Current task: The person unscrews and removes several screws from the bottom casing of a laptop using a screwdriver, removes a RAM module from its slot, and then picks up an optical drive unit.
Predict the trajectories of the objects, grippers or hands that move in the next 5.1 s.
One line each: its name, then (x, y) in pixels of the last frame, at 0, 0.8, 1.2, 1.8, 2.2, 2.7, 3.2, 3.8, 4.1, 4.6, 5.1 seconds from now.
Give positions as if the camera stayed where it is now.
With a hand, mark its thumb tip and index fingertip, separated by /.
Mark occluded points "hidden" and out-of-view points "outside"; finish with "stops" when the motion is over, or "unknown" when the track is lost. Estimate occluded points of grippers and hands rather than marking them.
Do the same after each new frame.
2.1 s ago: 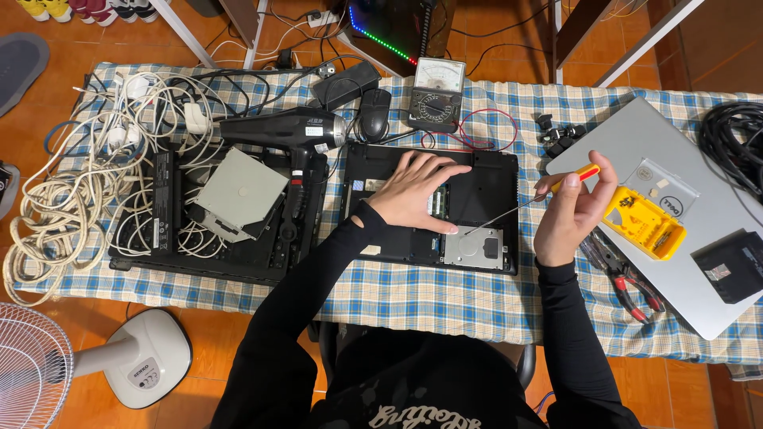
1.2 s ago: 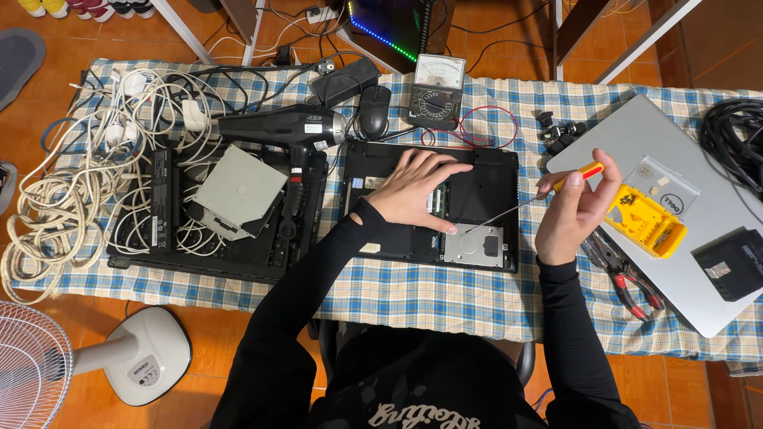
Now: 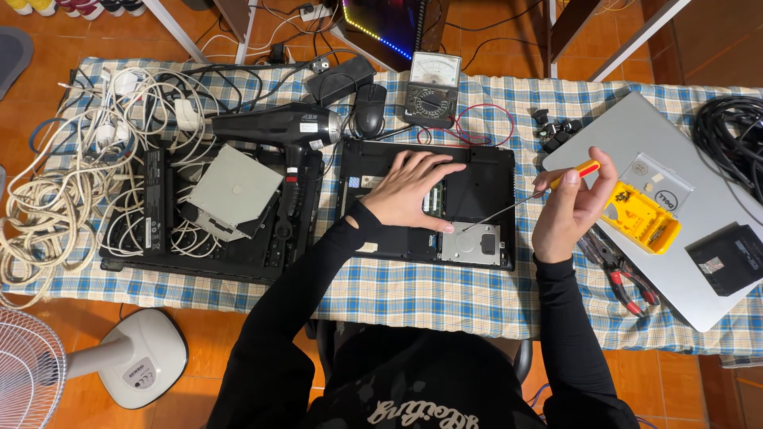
left hand: (449, 235)/(460, 167) (447, 237)/(458, 169) (448, 237)/(458, 169) (447, 239)/(458, 171) (447, 241)/(460, 170) (447, 239)/(459, 168) (436, 203)/(431, 188) outside outside outside outside

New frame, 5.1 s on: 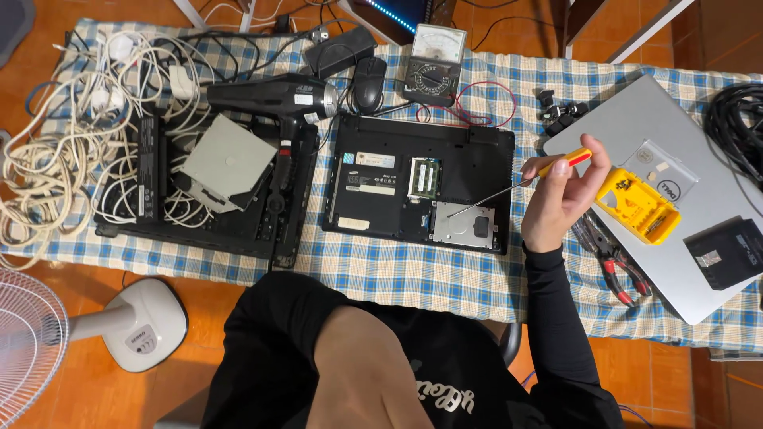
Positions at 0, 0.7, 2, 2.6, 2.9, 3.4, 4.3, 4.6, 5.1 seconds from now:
yellow and red screwdriver: (544, 172) (544, 172) (542, 168) (543, 169) (543, 169) (548, 169) (505, 186) (501, 187) (476, 212)
left hand: outside (382, 420)/(378, 428) (444, 207)/(456, 150) (445, 205)/(458, 148) (443, 204)/(458, 148) (439, 206)/(462, 146) (441, 213)/(455, 147) stops
right hand: (561, 160)/(581, 141) (561, 162)/(582, 143) (558, 161)/(578, 141) (559, 160)/(577, 141) (560, 160)/(579, 142) (566, 161)/(587, 141) (517, 178)/(532, 160) (512, 182)/(528, 162) (468, 223)/(491, 194)

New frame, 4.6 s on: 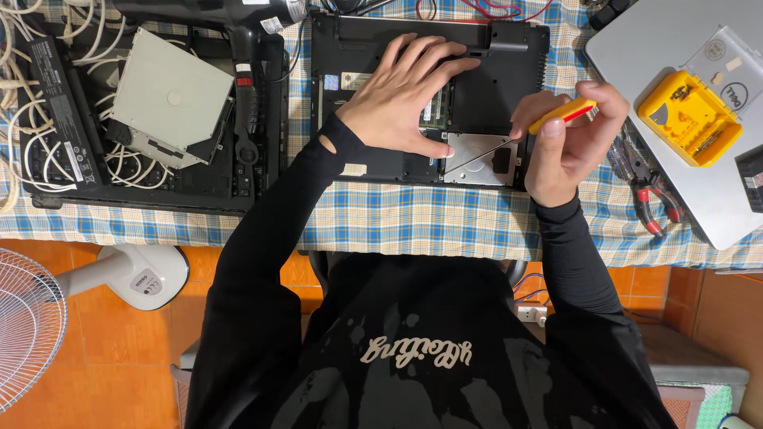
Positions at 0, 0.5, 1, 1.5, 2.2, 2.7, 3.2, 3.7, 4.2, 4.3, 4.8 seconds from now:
yellow and red screwdriver: (535, 126) (505, 166) (495, 172) (491, 186) (502, 185) (499, 189) (501, 190) (501, 191) (502, 183) (503, 183) (496, 188)
left hand: (446, 152)/(469, 63) (448, 157)/(474, 64) (454, 160)/(482, 64) (457, 161)/(486, 65) (459, 160)/(489, 65) stops
right hand: (552, 118)/(579, 90) (493, 179)/(530, 145) (493, 176)/(502, 155) (483, 187)/(497, 176) (501, 186)/(509, 173) (493, 190)/(502, 180) (496, 187)/(506, 177) (492, 196)/(502, 185) (506, 184)/(508, 171) (511, 182)/(509, 168) (499, 192)/(502, 179)

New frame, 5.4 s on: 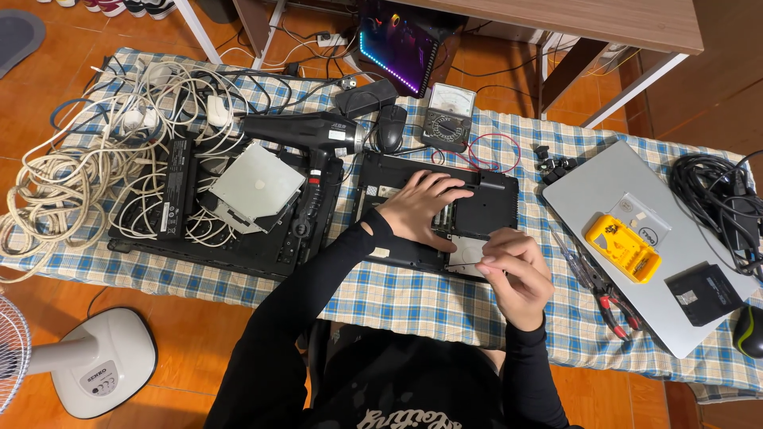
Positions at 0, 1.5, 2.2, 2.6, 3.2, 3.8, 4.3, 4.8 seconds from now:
right hand: (477, 265)/(482, 257) (478, 265)/(479, 253) (476, 263)/(483, 249) (479, 259)/(487, 246) (478, 257)/(486, 248) (481, 260)/(490, 239) stops

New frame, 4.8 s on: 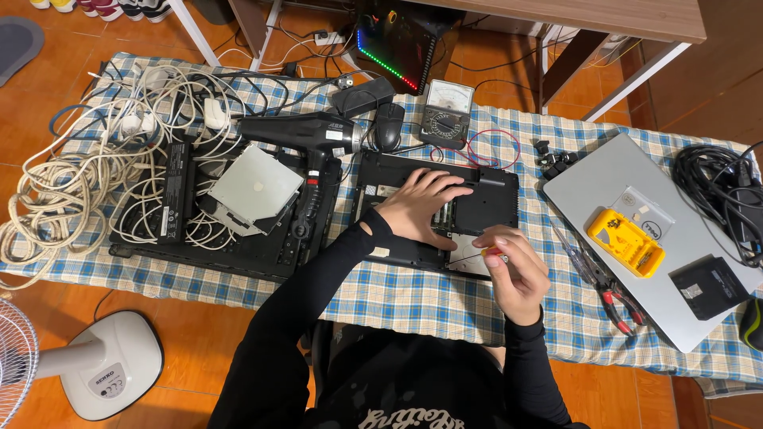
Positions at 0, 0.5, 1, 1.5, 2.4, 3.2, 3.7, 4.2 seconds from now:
yellow and red screwdriver: (485, 251) (483, 251) (484, 250) (537, 210) (530, 181) stops
right hand: (487, 255)/(492, 235) (478, 257)/(487, 235) (482, 253)/(494, 230) (546, 207)/(567, 182) (544, 170)/(546, 157) stops

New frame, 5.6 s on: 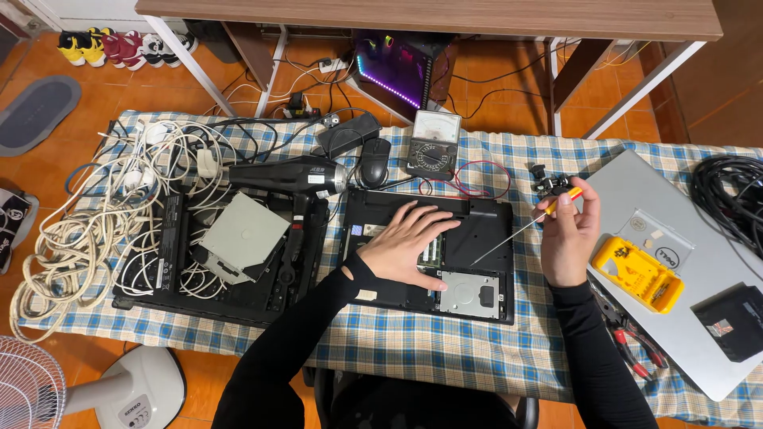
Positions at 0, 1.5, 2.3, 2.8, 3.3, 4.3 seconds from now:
left hand: (442, 292)/(454, 223) (442, 290)/(445, 208) stops

